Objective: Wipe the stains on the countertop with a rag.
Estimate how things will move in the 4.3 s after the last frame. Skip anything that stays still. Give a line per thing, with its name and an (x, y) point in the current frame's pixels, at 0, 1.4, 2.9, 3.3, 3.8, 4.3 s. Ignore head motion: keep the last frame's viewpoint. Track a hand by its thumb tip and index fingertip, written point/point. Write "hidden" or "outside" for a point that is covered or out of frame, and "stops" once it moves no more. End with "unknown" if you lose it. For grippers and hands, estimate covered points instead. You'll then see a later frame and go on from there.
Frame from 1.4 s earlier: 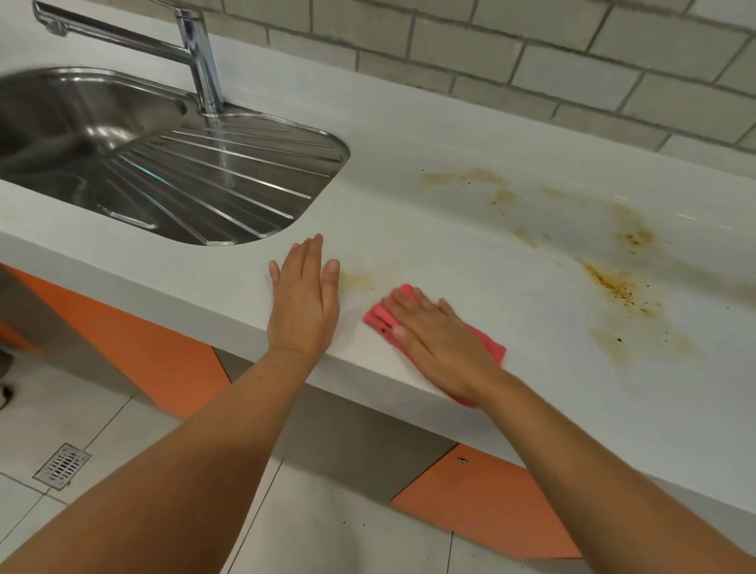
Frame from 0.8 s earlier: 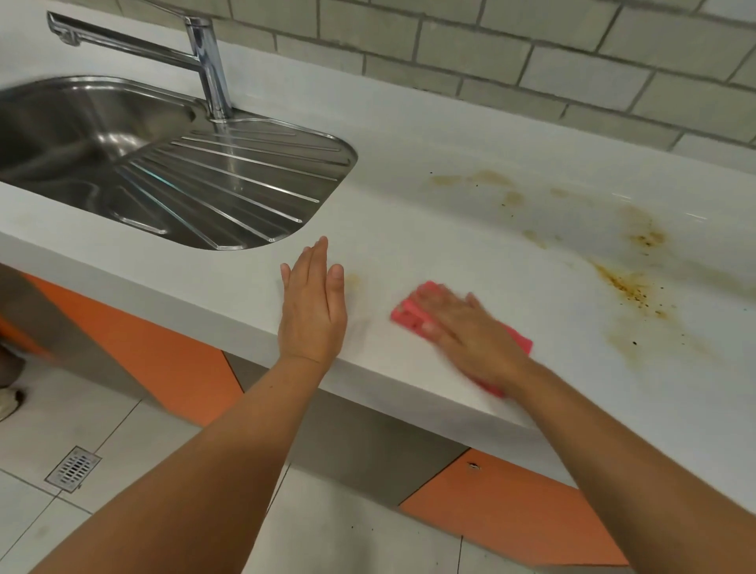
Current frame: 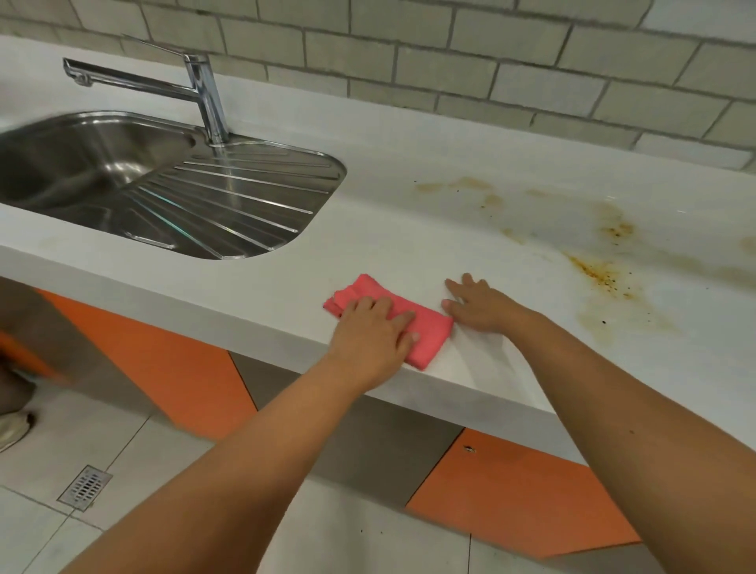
pink rag: (390, 320) (339, 282) (387, 242) (433, 244) (433, 258) (369, 206)
left hand: (414, 324)/(414, 300) (370, 274)/(367, 247) (412, 239)/(414, 218) (457, 239)/(466, 219) (460, 256)/(466, 234) (387, 203)/(387, 183)
right hand: (443, 303)/(448, 278) (454, 292)/(449, 276) (470, 268)/(489, 246) (494, 270)/(524, 258) (512, 272)/(525, 262) (497, 264)/(528, 259)

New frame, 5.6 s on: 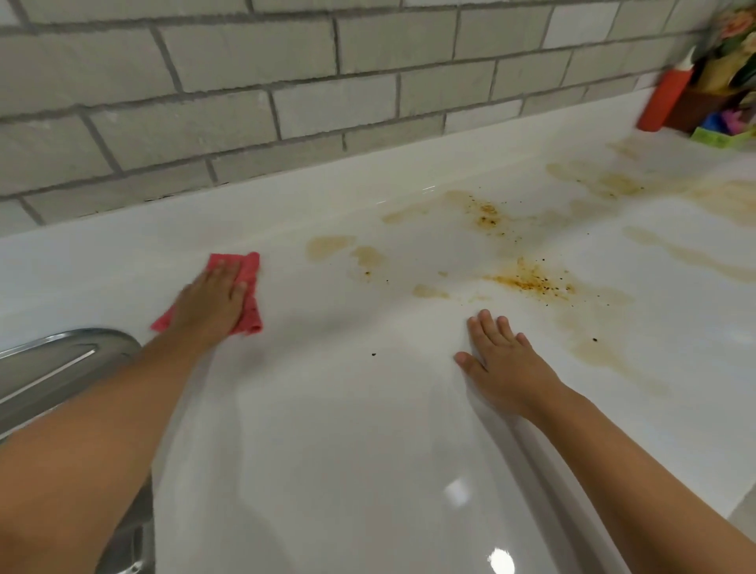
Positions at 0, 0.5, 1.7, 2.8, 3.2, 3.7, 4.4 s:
pink rag: (217, 296) (265, 288) (314, 337) (566, 478) (533, 352) (579, 359) (702, 464)
left hand: (239, 279)/(234, 255) (286, 275)/(286, 249) (346, 327)/(343, 291) (635, 479)/(590, 403) (573, 337)/(550, 303) (627, 349)/(613, 315) outside/(754, 403)
right hand: (459, 349)/(473, 311) (459, 350)/(474, 311) (477, 350)/(482, 307) (707, 372)/(685, 354) (703, 371)/(679, 339) (716, 364)/(686, 337) (743, 330)/(696, 345)

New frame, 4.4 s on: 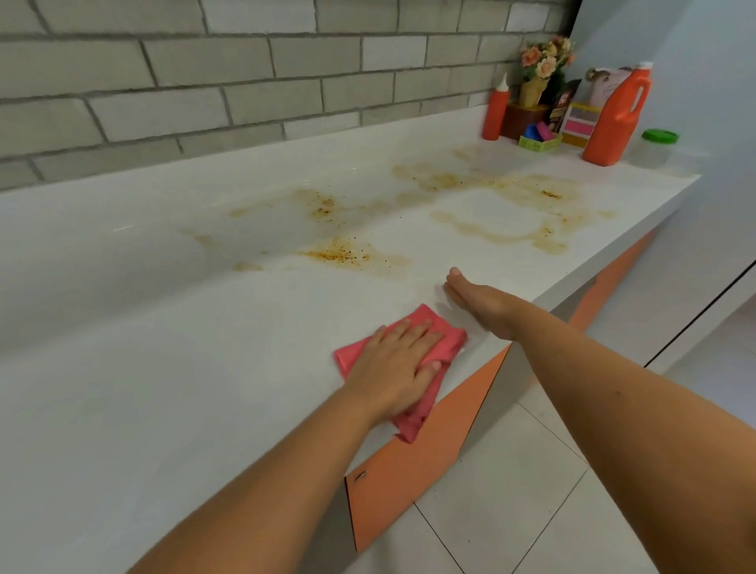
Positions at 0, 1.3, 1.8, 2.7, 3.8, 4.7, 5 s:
pink rag: (404, 365) (123, 311) (146, 278) (119, 245) (284, 327) (205, 372) (207, 467)
left hand: (441, 353)/(443, 318) (157, 290)/(154, 265) (174, 264)/(170, 240) (143, 230)/(138, 219) (314, 309)/(316, 280) (240, 349)/(227, 316) (247, 438)/(239, 376)
right hand: (446, 269)/(447, 290) (297, 313)/(318, 282) (295, 309)/(319, 278) (294, 309)/(320, 277) (408, 297)/(428, 278) (418, 295)/(429, 285) (415, 294)/(427, 278)

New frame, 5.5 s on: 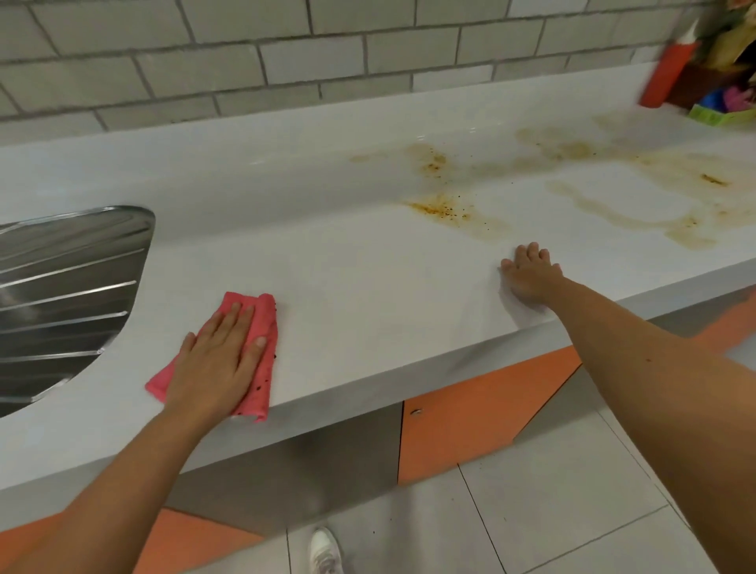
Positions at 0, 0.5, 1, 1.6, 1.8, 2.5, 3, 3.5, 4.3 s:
pink rag: (224, 359) (316, 350) (371, 312) (367, 298) (238, 344) (282, 325) (283, 284) (309, 231) (355, 163)
left hand: (265, 334)/(251, 300) (313, 280)/(327, 265) (189, 266)/(199, 259) (187, 266)/(206, 264) (183, 264)/(204, 263) (159, 237)/(183, 236) (203, 209)/(212, 202) (243, 176)/(243, 177) (245, 181)/(241, 186)
right hand: (507, 260)/(524, 245) (321, 286)/(321, 264) (349, 303)/(355, 277) (339, 285)/(359, 263) (206, 335)/(229, 301) (254, 318)/(272, 282) (259, 274)/(268, 254) (292, 217)/(297, 218) (348, 150)/(356, 147)

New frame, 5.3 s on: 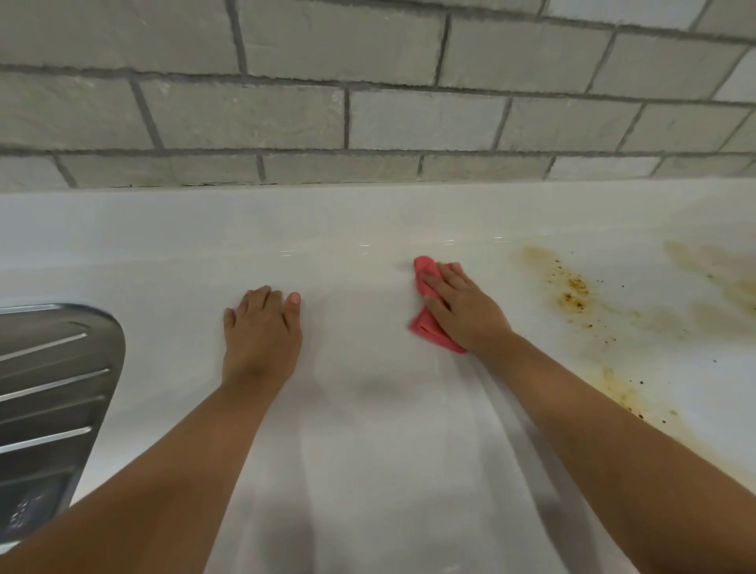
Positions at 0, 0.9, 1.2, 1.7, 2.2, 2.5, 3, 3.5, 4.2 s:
pink rag: (439, 305) (435, 278) (485, 343) (578, 418) (606, 448) (612, 534) (612, 493) outside (745, 520)
left hand: (288, 299)/(276, 296) (288, 300)/(276, 296) (290, 298)/(278, 300) (300, 302)/(280, 283) (462, 361)/(440, 327) stops
right hand: (428, 291)/(427, 269) (428, 262)/(436, 249) (481, 324)/(481, 295) (582, 390)/(588, 359) (604, 418)/(600, 379) (609, 515)/(569, 426) (607, 473)/(577, 406) (625, 565)/(582, 466) (746, 485)/(738, 444)

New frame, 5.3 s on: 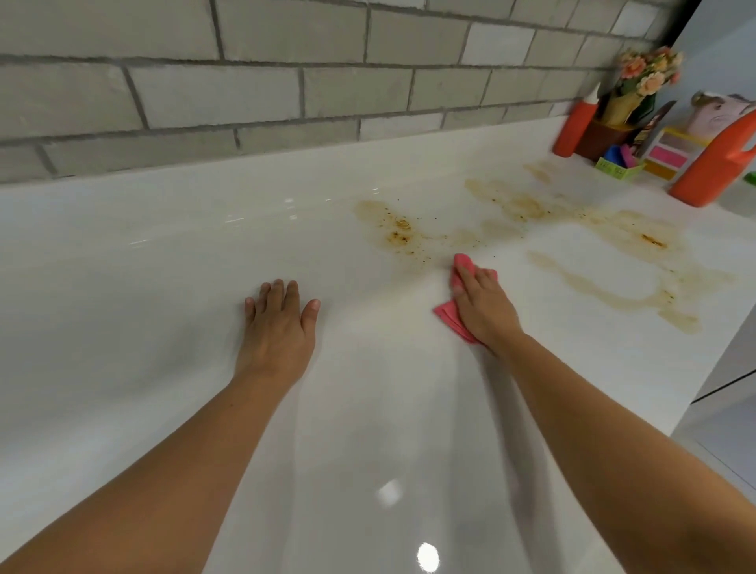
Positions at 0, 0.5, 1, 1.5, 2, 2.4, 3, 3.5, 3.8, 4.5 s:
pink rag: (465, 299) (456, 300) (457, 303) (433, 411) (434, 437) (552, 387) (543, 438) (530, 366) (486, 409) (466, 292)
left hand: (307, 302)/(287, 280) (307, 301)/(286, 279) (307, 300)/(285, 278) (304, 299)/(283, 275) (309, 305)/(298, 288) (374, 418)/(362, 379) (373, 455)/(350, 414) (335, 367)/(321, 343) (323, 288)/(315, 292) (306, 275)/(290, 275)
right hand: (457, 279)/(460, 256) (443, 280)/(439, 259) (445, 283)/(437, 257) (399, 404)/(377, 373) (402, 420)/(380, 386) (550, 363)/(543, 336) (534, 410)/(526, 365) (518, 343)/(517, 309) (460, 410)/(417, 371) (456, 271)/(435, 252)

